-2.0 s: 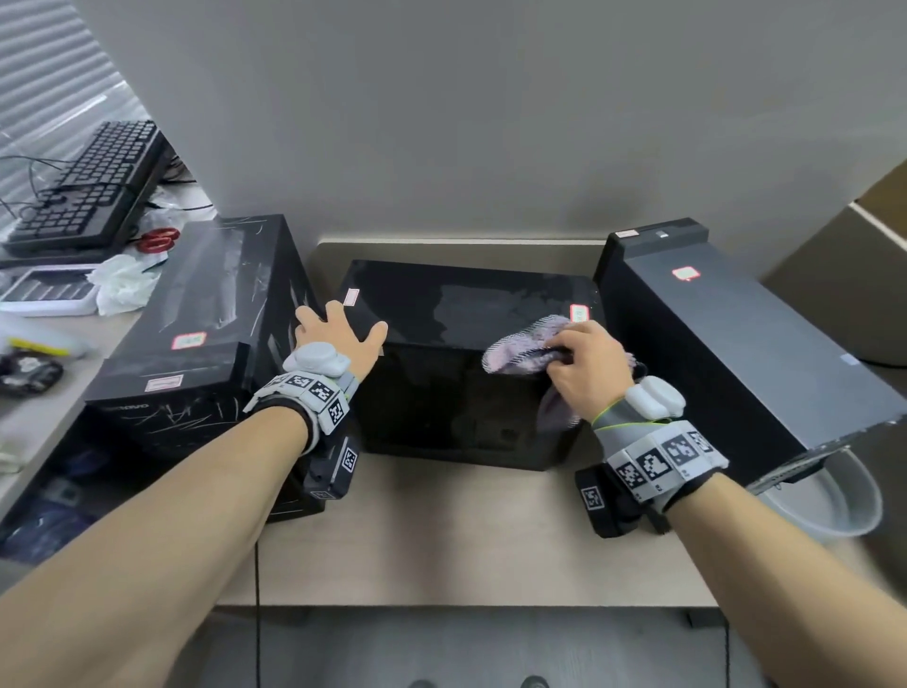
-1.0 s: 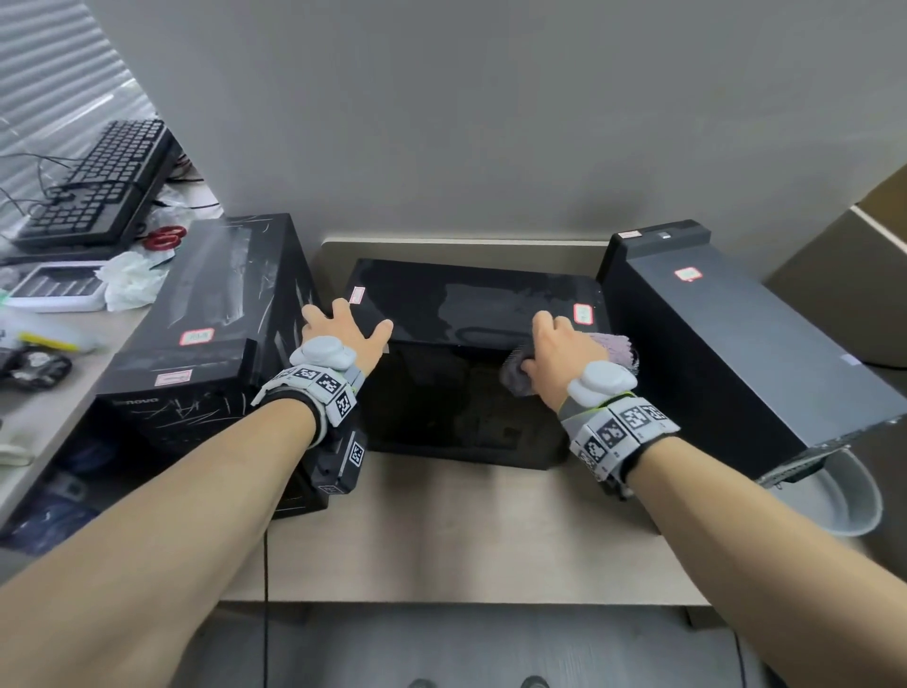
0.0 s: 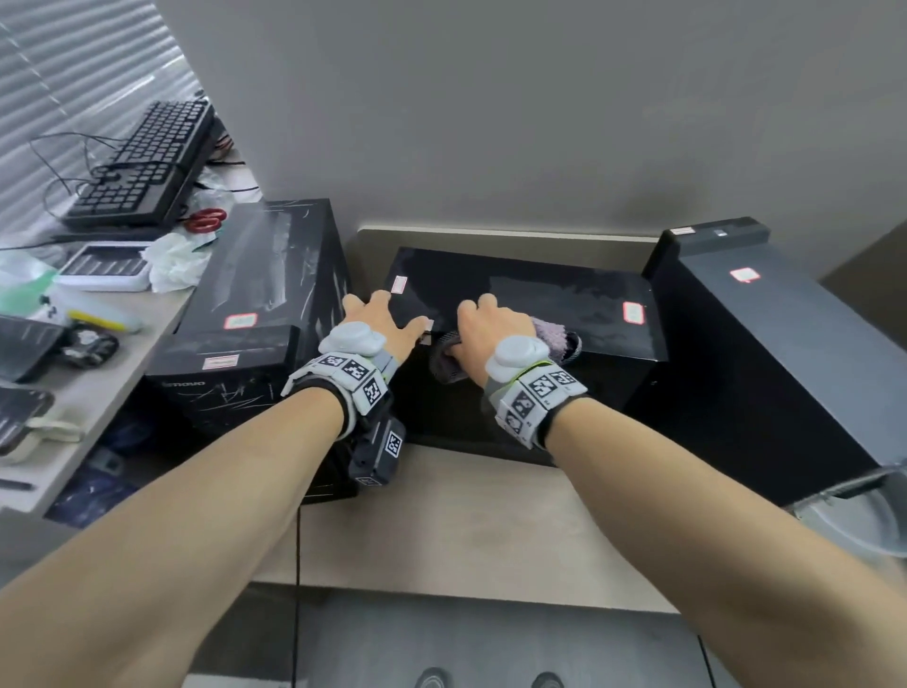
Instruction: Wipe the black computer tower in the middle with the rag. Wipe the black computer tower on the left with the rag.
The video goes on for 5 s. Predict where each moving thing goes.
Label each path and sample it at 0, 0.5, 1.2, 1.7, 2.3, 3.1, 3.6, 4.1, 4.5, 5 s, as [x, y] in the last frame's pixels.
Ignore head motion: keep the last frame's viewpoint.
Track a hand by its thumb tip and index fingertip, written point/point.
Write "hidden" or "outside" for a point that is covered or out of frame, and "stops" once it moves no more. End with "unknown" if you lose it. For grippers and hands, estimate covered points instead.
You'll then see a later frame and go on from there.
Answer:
purple-grey rag: [510, 348] [568, 422] [513, 411] [571, 451] [673, 407] [667, 342] [696, 390] [711, 425] [671, 336] [421, 314]
glossy black computer tower: [517, 355] [517, 355] [517, 355] [517, 355] [522, 354] [516, 351] [557, 348] [598, 345] [580, 341] [580, 341]
left hand: [424, 320]/[383, 297] [417, 318]/[381, 299] [417, 321]/[368, 298] [406, 312]/[363, 300] [413, 301]/[342, 329] [508, 324]/[474, 352] [556, 309]/[529, 333] [593, 298]/[548, 312] [569, 318]/[560, 334] [383, 248]/[427, 298]
right hand: [457, 342]/[471, 323] [584, 414]/[598, 418] [555, 376]/[550, 371] [584, 426]/[585, 418] [674, 349]/[674, 361] [613, 289]/[631, 276] [649, 324]/[677, 324] [676, 348]/[706, 351] [646, 253]/[658, 260] [396, 228]/[414, 234]

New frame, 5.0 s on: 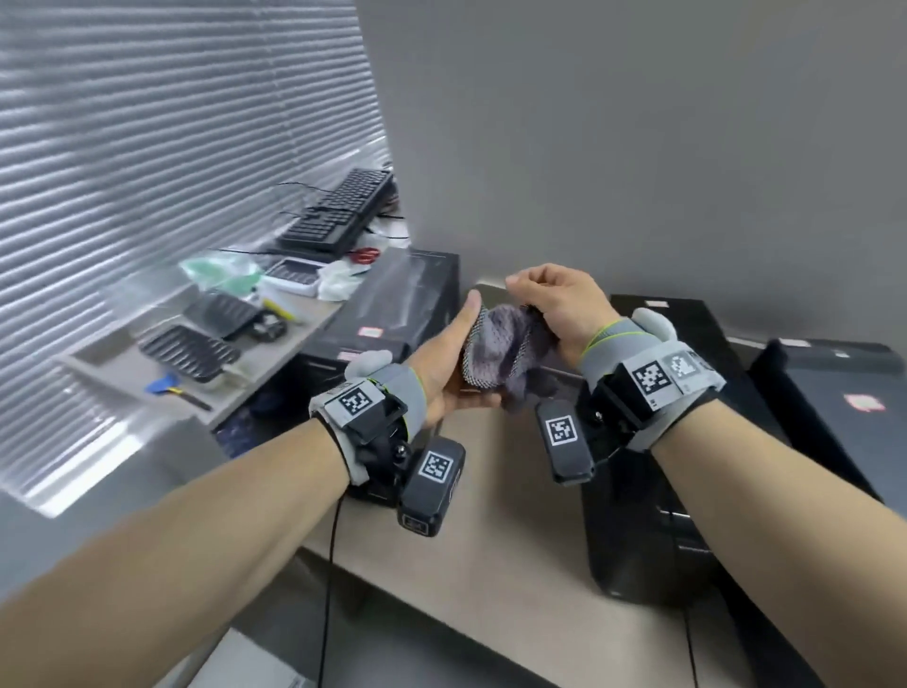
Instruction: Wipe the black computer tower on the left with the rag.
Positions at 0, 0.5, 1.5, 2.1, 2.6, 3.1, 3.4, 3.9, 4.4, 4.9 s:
purple-grey rag: [505, 352] [386, 328] [396, 362] [402, 325] [385, 380] [363, 370] [353, 365] [380, 374] [417, 391] [424, 389]
scuffed black computer tower with white streaks: [390, 340] [390, 340] [409, 373] [437, 388] stops
left hand: [487, 295]/[513, 341] [354, 304]/[356, 307] [352, 352]/[348, 353] [346, 355]/[350, 354] [349, 356]/[345, 367] [324, 367]/[345, 365] [319, 381]/[347, 370] [323, 371]/[349, 365] [351, 357]/[342, 375] [347, 360]/[340, 376]
right hand: [502, 283]/[514, 290] [386, 330]/[395, 319] [381, 396]/[403, 369] [381, 352]/[414, 311] [403, 390]/[391, 373] [387, 379]/[358, 357] [368, 370]/[353, 361] [409, 371]/[378, 361] [447, 386]/[406, 375] [456, 392]/[424, 394]

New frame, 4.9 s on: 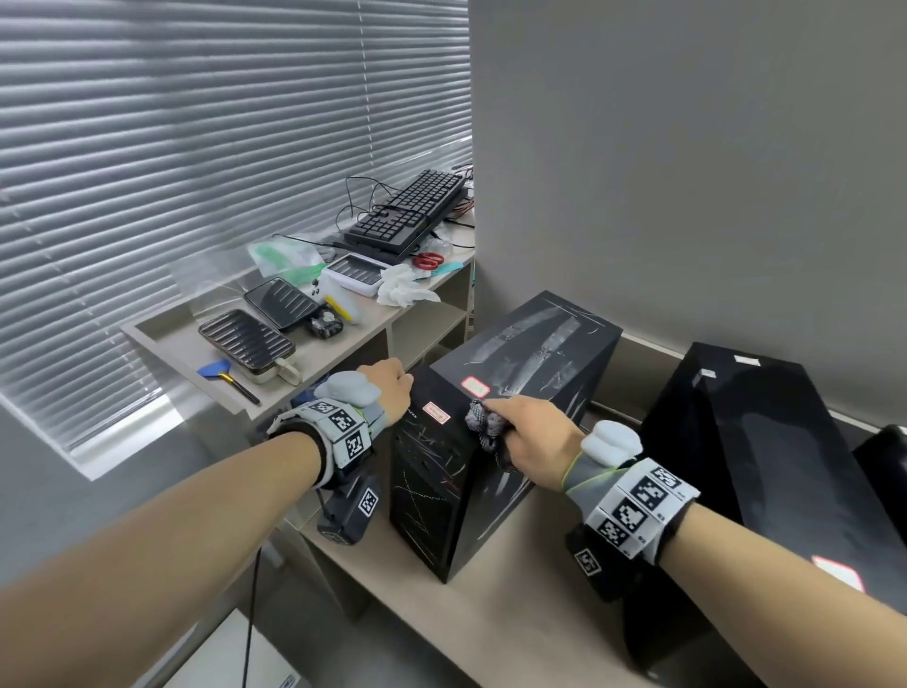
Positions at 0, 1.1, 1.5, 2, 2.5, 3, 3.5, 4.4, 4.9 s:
purple-grey rag: [486, 423] [479, 405] [452, 379] [495, 423] [480, 393] [528, 402] [535, 401] [533, 395] [594, 364]
left hand: [404, 375]/[395, 391] [401, 369]/[419, 369] [402, 373]/[417, 371] [402, 371]/[416, 369] [402, 372]/[412, 372] [437, 366]/[417, 374] [455, 385]/[415, 372] [451, 387]/[415, 369] [462, 388]/[422, 373]
right hand: [522, 433]/[485, 428] [503, 400]/[467, 409] [475, 380]/[453, 392] [518, 423]/[484, 425] [501, 400]/[480, 384] [535, 410]/[541, 400] [544, 411]/[549, 400] [545, 399]/[546, 393] [613, 366]/[610, 360]

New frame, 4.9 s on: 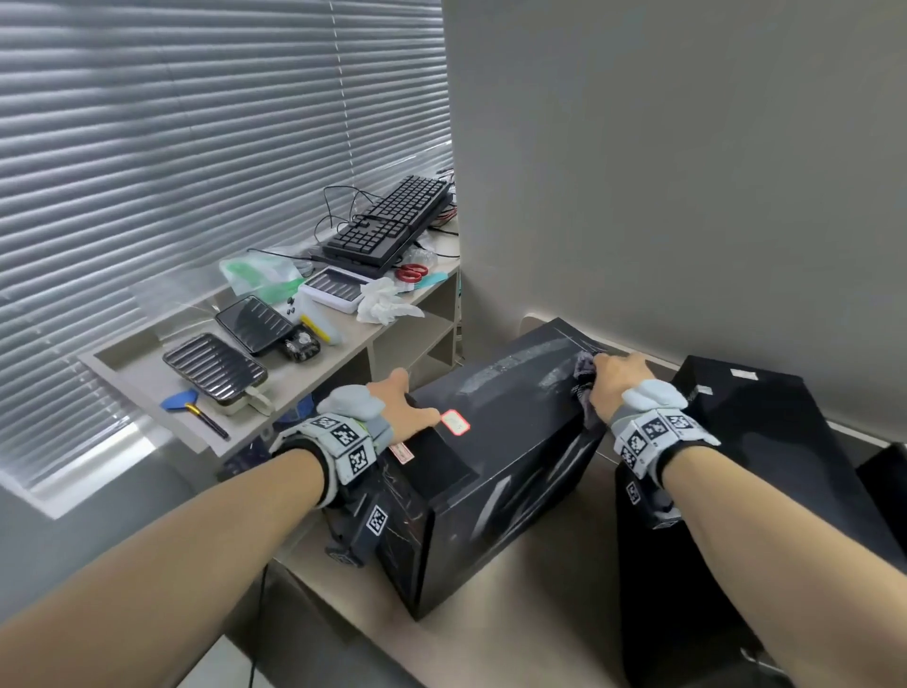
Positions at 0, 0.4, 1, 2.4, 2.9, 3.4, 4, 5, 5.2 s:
purple-grey rag: [585, 383] [565, 391] [530, 373] [582, 387] [536, 382] [525, 380] [514, 369] [466, 430] [478, 451]
right hand: [606, 386]/[603, 378] [560, 395]/[577, 364] [528, 388]/[544, 360] [583, 387]/[608, 389] [549, 341]/[525, 334] [527, 401]/[539, 370] [532, 383]/[529, 378] [505, 440]/[465, 435] [516, 456]/[476, 457]

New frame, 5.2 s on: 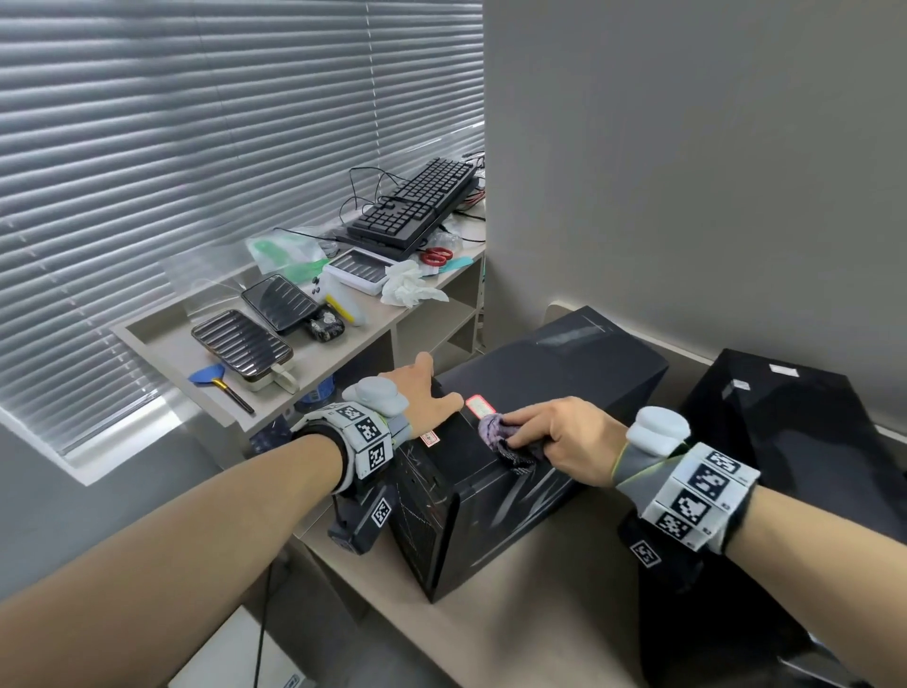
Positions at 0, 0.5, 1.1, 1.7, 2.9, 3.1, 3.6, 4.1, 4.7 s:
purple-grey rag: [503, 437] [494, 434] [520, 388] [458, 372] [577, 317] [579, 313] [575, 328] [521, 361] [582, 314]
left hand: [457, 400]/[421, 386] [455, 400]/[418, 383] [459, 399]/[419, 382] [461, 400]/[428, 377] [465, 396]/[448, 373] [462, 399]/[448, 377] stops
right hand: [542, 444]/[501, 443] [524, 457]/[493, 448] [551, 399]/[517, 386] [491, 393]/[457, 379] [593, 330]/[576, 319] [587, 323]/[574, 313] [591, 347]/[580, 343] [546, 381]/[519, 365] [595, 336]/[581, 320]

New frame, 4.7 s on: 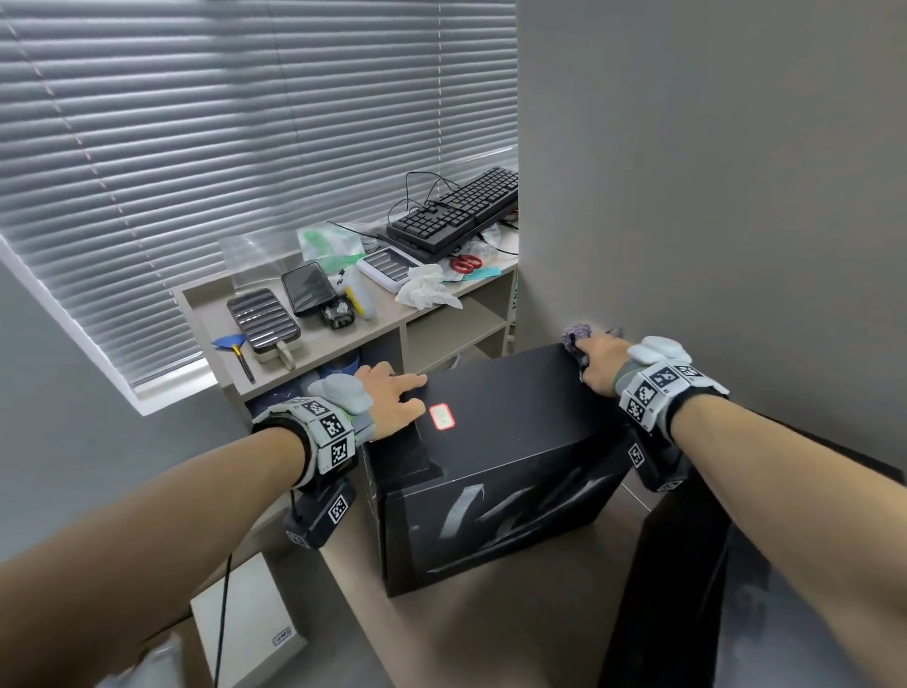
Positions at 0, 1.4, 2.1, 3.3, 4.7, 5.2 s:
purple-grey rag: [580, 342] [464, 437] [413, 501] [440, 466] [431, 410] [457, 362]
left hand: [415, 400]/[422, 379] [414, 397]/[421, 392] [415, 395]/[419, 393] [415, 399]/[418, 390] [391, 369]/[378, 378] [407, 385]/[387, 383]
right hand: [586, 367]/[580, 347] [488, 466]/[470, 449] [390, 518]/[398, 512] [441, 479]/[435, 469] [447, 418]/[432, 414] [480, 386]/[453, 363]

